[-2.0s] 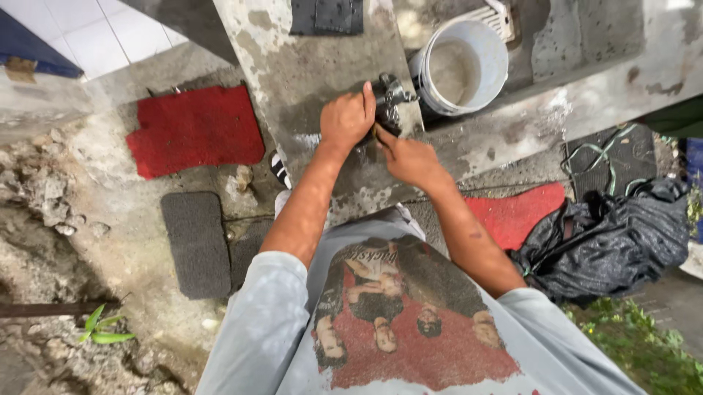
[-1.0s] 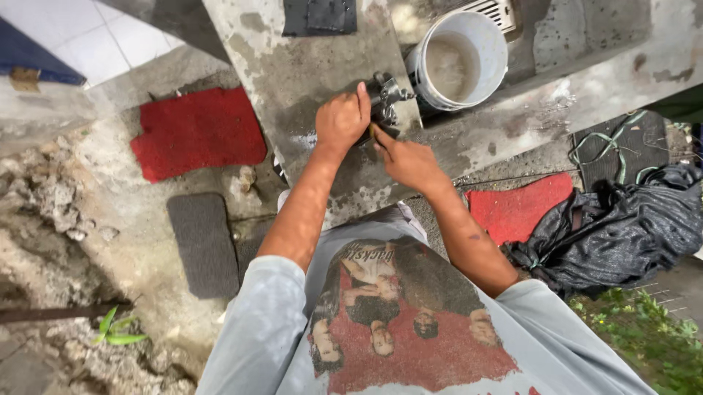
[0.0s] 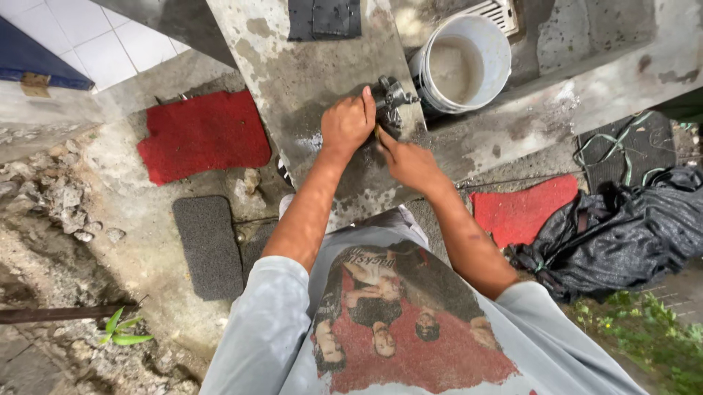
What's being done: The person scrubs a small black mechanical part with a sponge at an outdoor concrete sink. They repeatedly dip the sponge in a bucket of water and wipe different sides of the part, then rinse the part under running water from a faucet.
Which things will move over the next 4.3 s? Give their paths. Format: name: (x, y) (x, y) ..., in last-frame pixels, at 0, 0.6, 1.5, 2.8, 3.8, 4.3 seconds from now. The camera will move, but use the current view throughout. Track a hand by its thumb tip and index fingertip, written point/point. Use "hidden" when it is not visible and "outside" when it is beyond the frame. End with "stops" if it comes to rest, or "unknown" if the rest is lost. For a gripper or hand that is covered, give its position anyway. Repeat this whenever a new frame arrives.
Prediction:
black and yellow sponge: (386, 132) (383, 135) (378, 127) (380, 129) (463, 49) (432, 68)
left hand: (369, 92)/(362, 110) (368, 92)/(360, 112) (362, 83)/(355, 105) (362, 88)/(355, 109) (363, 97)/(356, 113) (369, 124)/(356, 107)
right hand: (380, 147)/(377, 126) (381, 149)/(378, 127) (376, 142)/(370, 119) (377, 146)/(372, 121) (457, 48)/(457, 42) (430, 68)/(424, 78)

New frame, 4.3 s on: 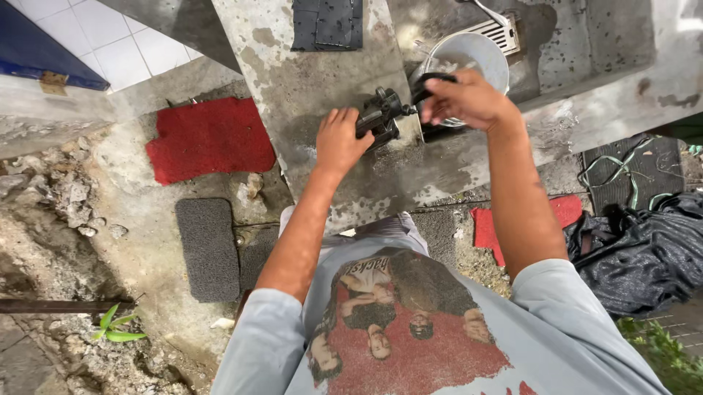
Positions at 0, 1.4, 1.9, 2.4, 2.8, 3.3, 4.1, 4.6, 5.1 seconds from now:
black and yellow sponge: (432, 83) (444, 74) (384, 79) (387, 132) (390, 137) (407, 123) (376, 132) (377, 130) (373, 126)
left hand: (370, 135)/(358, 118) (369, 143)/(355, 118) (371, 131)/(362, 112) (377, 120)/(370, 104) (378, 119)/(371, 105) (369, 118)/(364, 101) (372, 116)/(362, 102) (361, 147)/(359, 104) (355, 138)/(363, 93)
right hand: (430, 83)/(424, 93) (441, 66)/(431, 77) (389, 84)/(381, 93) (390, 150)/(382, 124) (394, 152)/(385, 127) (403, 139)/(412, 117) (374, 144)/(374, 130) (377, 147)/(374, 129) (381, 140)/(371, 119)

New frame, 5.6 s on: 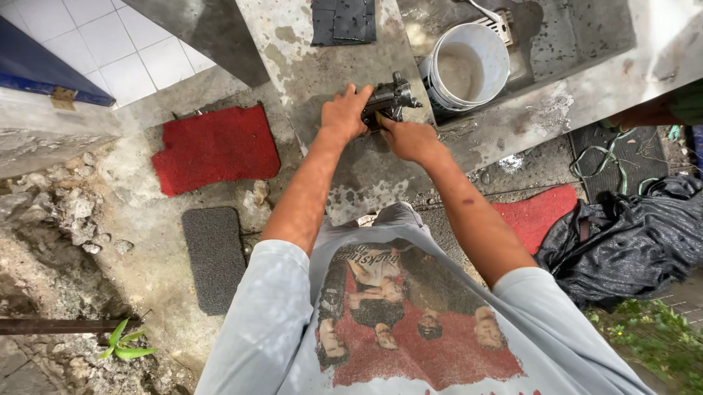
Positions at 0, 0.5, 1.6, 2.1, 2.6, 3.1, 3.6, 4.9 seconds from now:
right hand: (385, 132)/(380, 118) (390, 131)/(384, 123) (403, 132)/(381, 114) (398, 137)/(376, 116) (398, 145)/(373, 121) (399, 144)/(377, 119) stops

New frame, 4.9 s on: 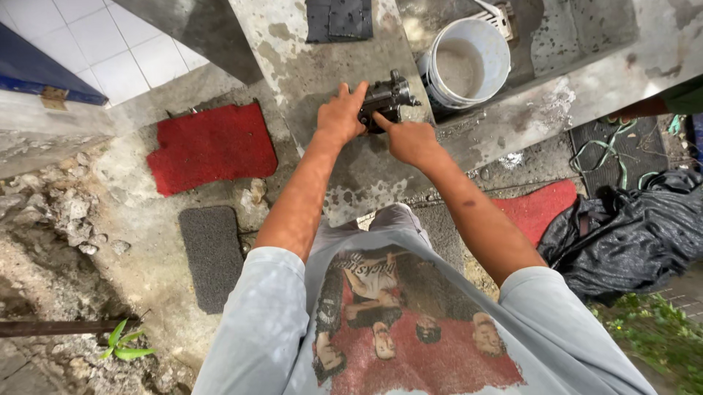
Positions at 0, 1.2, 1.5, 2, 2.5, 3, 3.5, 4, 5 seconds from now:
black mechanical part: (381, 100) (377, 114) (380, 113) (372, 110) (373, 118) (378, 117) (380, 100) stops
black and yellow sponge: (383, 118) (444, 87) (452, 67) (383, 95) (472, 68) (455, 81) (390, 105) (382, 118) (416, 96)
left hand: (363, 133)/(366, 84) (369, 145)/(354, 103) (371, 128)/(355, 103) (370, 122)/(353, 99) (366, 151)/(354, 101) (364, 148)/(359, 100) (374, 130)/(364, 99) (363, 125)/(365, 87) (368, 124)/(367, 83)
right hand: (397, 137)/(377, 111) (436, 88)/(435, 81) (448, 70)/(443, 74) (389, 106)/(383, 107) (473, 68)/(476, 69) (452, 78)/(444, 74) (393, 107)/(391, 95) (381, 133)/(373, 109) (428, 103)/(414, 98)

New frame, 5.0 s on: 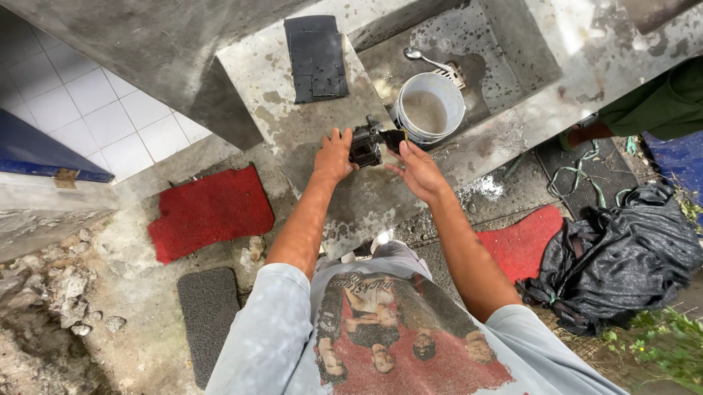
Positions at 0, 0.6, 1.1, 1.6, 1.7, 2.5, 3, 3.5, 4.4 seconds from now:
black and yellow sponge: (393, 139) (392, 138) (401, 146) (397, 146) (393, 150) (367, 157) (366, 156) (362, 159) (355, 154)
right hand: (404, 144)/(392, 141) (403, 139)/(388, 135) (394, 146)/(392, 141) (395, 145)/(388, 144) (383, 150)/(379, 151) (367, 169)/(362, 153) (375, 169)/(360, 155) (372, 170)/(355, 153) (359, 165)/(349, 155)

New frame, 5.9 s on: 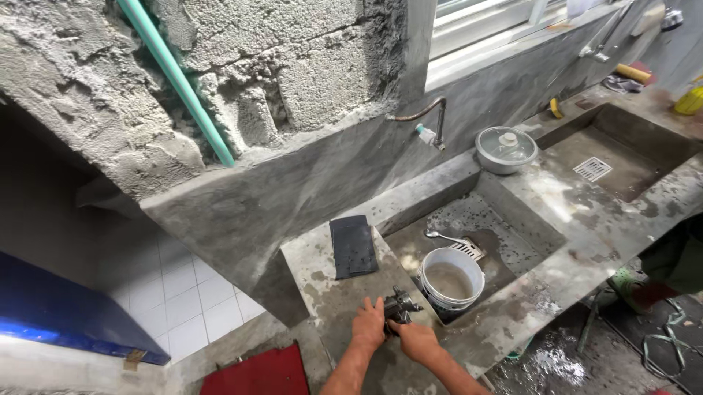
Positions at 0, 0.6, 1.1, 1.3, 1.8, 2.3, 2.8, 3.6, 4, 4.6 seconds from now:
black mechanical part: (395, 309) (398, 309) (400, 306) (401, 307) (398, 312) (399, 311) (400, 318) (399, 324) (390, 323) (412, 326)
black and yellow sponge: (393, 326) (397, 326) (402, 323) (401, 323) (399, 328) (401, 332) (408, 346) (450, 295) (405, 302) (447, 320)
left hand: (384, 332)/(380, 295) (388, 331)/(383, 292) (388, 323)/(386, 291) (389, 322)/(386, 295) (383, 327)/(384, 297) (384, 329)/(382, 298) (386, 343)/(383, 304) (390, 358)/(386, 313) (392, 344)/(383, 311) (407, 347)/(396, 320)
right hand: (401, 333)/(384, 320) (410, 336)/(387, 318) (409, 331)/(392, 313) (409, 333)/(391, 316) (406, 338)/(389, 321) (403, 344)/(388, 321) (421, 356)/(400, 335) (430, 297)/(430, 305) (406, 303)/(401, 312) (445, 321)/(445, 317)

